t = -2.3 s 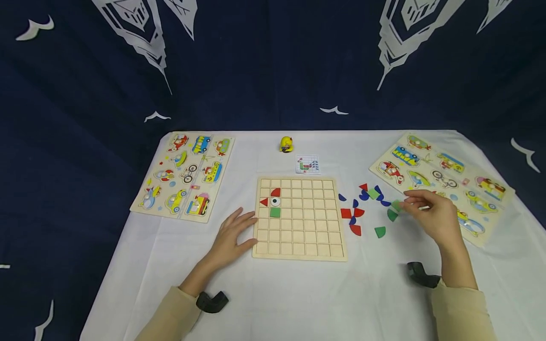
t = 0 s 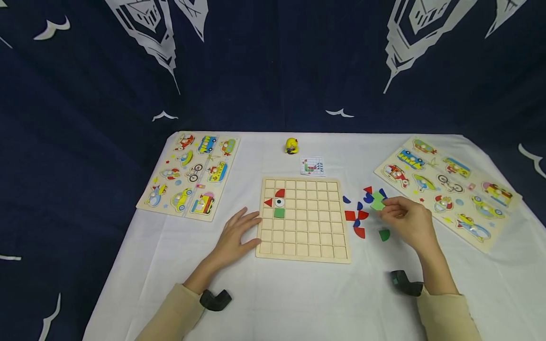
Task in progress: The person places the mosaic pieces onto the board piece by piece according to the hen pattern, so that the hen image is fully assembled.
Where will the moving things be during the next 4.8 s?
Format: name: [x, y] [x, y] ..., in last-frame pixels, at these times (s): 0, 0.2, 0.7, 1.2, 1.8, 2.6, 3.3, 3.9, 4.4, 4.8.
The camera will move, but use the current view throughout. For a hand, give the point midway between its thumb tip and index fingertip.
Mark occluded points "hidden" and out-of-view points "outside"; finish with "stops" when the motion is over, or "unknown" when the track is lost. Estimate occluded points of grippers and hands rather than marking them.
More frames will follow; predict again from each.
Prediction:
light green square tile: [378, 205] [355, 209] [301, 219] [285, 217] [281, 218] [279, 221] stops
right hand: [387, 209] [364, 213] [311, 221] [294, 220] [289, 220] [287, 224] [287, 226] [336, 222] [394, 217] [405, 226]

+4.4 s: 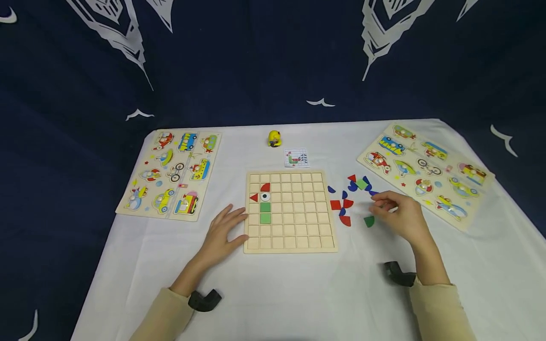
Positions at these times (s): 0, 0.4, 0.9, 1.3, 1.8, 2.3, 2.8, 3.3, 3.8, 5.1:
green quarter-circle tile: [378, 205] [378, 205] [379, 205] [379, 204] [376, 200] [334, 207] [282, 224] [265, 230] stops
right hand: [377, 205] [388, 212] [385, 207] [387, 207] [383, 204] [342, 210] [290, 227] [272, 233] [273, 233] [278, 232]

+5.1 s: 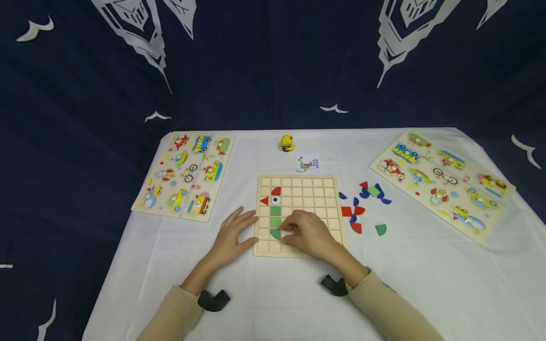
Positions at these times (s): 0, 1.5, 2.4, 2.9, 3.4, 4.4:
light green square tile: [374, 191] [374, 191] [374, 190] [374, 187] [343, 202] [287, 233]
right hand: [288, 235] [382, 194] [382, 193] [382, 191] [353, 205] [296, 235]

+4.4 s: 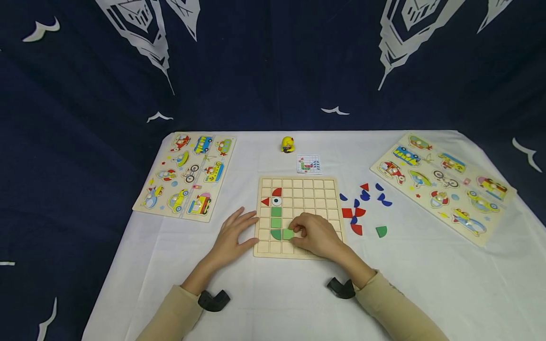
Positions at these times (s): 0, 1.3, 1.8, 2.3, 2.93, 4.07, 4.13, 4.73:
green quarter-circle tile: [381, 231] [381, 231] [381, 231] [381, 231] [381, 230] [382, 229] [382, 229] [371, 227]
right hand: [296, 236] [314, 233] [378, 223] [386, 225] [387, 229] [387, 231] [387, 231] [374, 229]

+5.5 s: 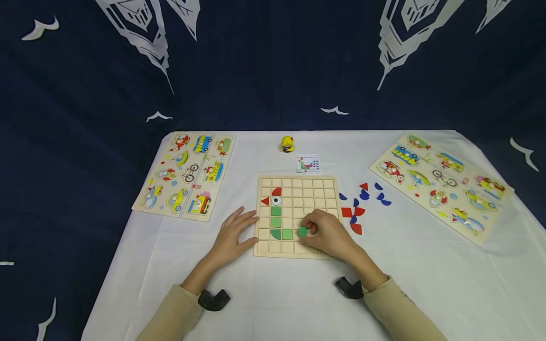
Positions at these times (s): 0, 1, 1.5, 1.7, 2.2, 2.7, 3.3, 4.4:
right hand: [307, 235] [305, 238] [305, 238] [305, 237] [302, 235] [303, 234] [301, 235] [358, 214]

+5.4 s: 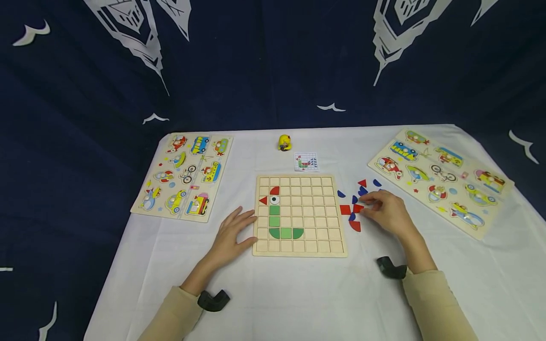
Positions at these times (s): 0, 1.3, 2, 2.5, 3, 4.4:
red triangle tile: [363, 183] [363, 183] [361, 181] [361, 180] [325, 210] [285, 246]
right hand: [368, 205] [370, 181] [368, 181] [368, 181] [333, 210] [291, 246]

